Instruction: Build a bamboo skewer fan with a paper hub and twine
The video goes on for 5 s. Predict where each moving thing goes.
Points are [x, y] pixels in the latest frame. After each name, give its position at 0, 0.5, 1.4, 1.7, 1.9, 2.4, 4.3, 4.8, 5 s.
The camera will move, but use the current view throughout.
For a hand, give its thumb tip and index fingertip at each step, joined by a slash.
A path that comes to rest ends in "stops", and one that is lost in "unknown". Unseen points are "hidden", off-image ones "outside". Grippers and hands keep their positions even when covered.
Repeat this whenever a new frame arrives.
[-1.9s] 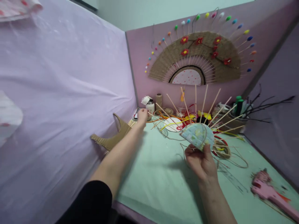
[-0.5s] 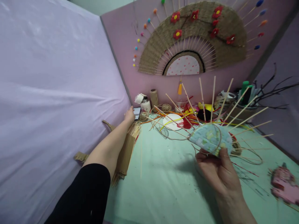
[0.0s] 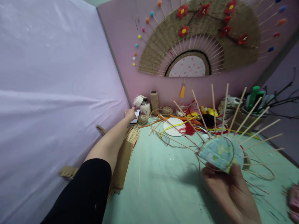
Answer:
bamboo skewer fan with pale blue paper hub: [221, 153] [220, 153] [221, 154] [219, 154] [214, 153] [185, 169] [180, 171] [189, 178] [192, 185]
pink hot glue gun: [294, 202] [294, 202] [294, 202] [294, 202] [294, 202] [294, 202] hidden outside outside
length of jute twine: [232, 151] [231, 151] [233, 151] [232, 153] [224, 153] outside outside outside outside
right hand: [236, 160]/[227, 152] [234, 160]/[226, 150] [237, 165]/[225, 156] [239, 171]/[223, 157] [232, 168]/[221, 156] [201, 181]/[192, 165] unknown

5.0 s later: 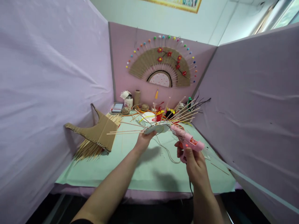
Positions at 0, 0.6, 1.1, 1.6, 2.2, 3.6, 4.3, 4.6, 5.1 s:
pink hot glue gun: [187, 141] [187, 143] [187, 143] [188, 142] [190, 142] [194, 140] [195, 140] [195, 139] [205, 138]
right hand: [187, 144]/[178, 145] [188, 146]/[179, 149] [187, 147]/[180, 150] [187, 147]/[181, 150] [188, 146]/[182, 150] [193, 144]/[186, 149] [194, 143]/[187, 149] [194, 142]/[187, 148] [202, 141]/[198, 141]

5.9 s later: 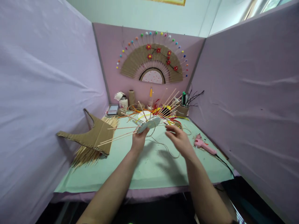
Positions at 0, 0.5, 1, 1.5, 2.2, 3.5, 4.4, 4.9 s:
length of jute twine: [164, 145] [158, 143] [159, 141] [160, 142] [161, 142] [163, 142] [177, 144] [177, 145]
right hand: [165, 131]/[165, 127] [157, 112]/[158, 114] [156, 111]/[158, 114] [158, 112]/[159, 115] [158, 114]/[159, 117] [159, 116]/[160, 120] [155, 132]/[158, 123] [155, 132]/[156, 122]

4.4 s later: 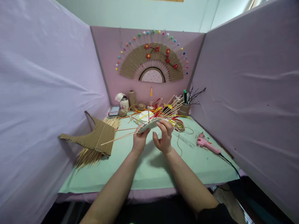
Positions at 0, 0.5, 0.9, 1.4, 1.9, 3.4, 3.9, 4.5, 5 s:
bamboo skewer fan with pale blue paper hub: [149, 125] [150, 125] [150, 126] [150, 126] [146, 123] [153, 120] [152, 120] [153, 122] [158, 126]
pink hot glue gun: [206, 144] [206, 144] [206, 144] [206, 144] [206, 144] [206, 141] [212, 134] [214, 138] [199, 141]
length of jute twine: [178, 144] [178, 145] [178, 145] [179, 145] [161, 150] [168, 153] stops
left hand: [150, 128]/[147, 124] [151, 128]/[148, 125] [152, 128]/[149, 125] [151, 129]/[149, 125] [143, 125]/[140, 123] [151, 123]/[151, 121] [151, 123]/[150, 122] [152, 124]/[149, 120] [158, 129]/[155, 125]
right hand: [154, 132]/[157, 123] [155, 132]/[155, 122] [155, 132]/[156, 122] [153, 134]/[154, 124] [163, 127]/[167, 121] [206, 141]/[205, 138] [210, 137]/[209, 133] [209, 141]/[199, 140] [195, 148]/[186, 148]

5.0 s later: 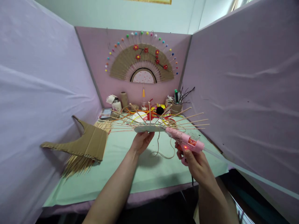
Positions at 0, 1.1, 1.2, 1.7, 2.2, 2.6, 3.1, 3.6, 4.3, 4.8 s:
right hand: [183, 147]/[176, 148] [182, 148]/[176, 148] [182, 148]/[176, 149] [182, 147]/[178, 153] [183, 147]/[179, 154] [183, 147]/[179, 153] [183, 147]/[178, 153] [185, 145]/[180, 149] stops

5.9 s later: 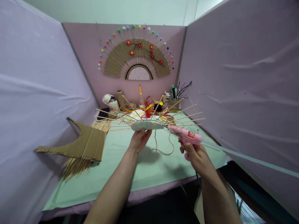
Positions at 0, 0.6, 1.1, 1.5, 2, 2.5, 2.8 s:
bamboo skewer fan with pale blue paper hub: [147, 125] [147, 125] [142, 121] stops
pink hot glue gun: [186, 136] [186, 135] [193, 132] [194, 135] [196, 137] stops
length of jute twine: [158, 151] [159, 150] [159, 151] [158, 151] [159, 145] [157, 140] [158, 139]
left hand: [145, 128]/[144, 125] [145, 128]/[144, 124] [142, 124]/[139, 123] stops
right hand: [184, 140]/[179, 144] [183, 140]/[180, 146] [190, 135]/[191, 137] [195, 135]/[197, 133] [154, 120]/[157, 120] [157, 112]/[158, 116] [158, 114]/[159, 117]

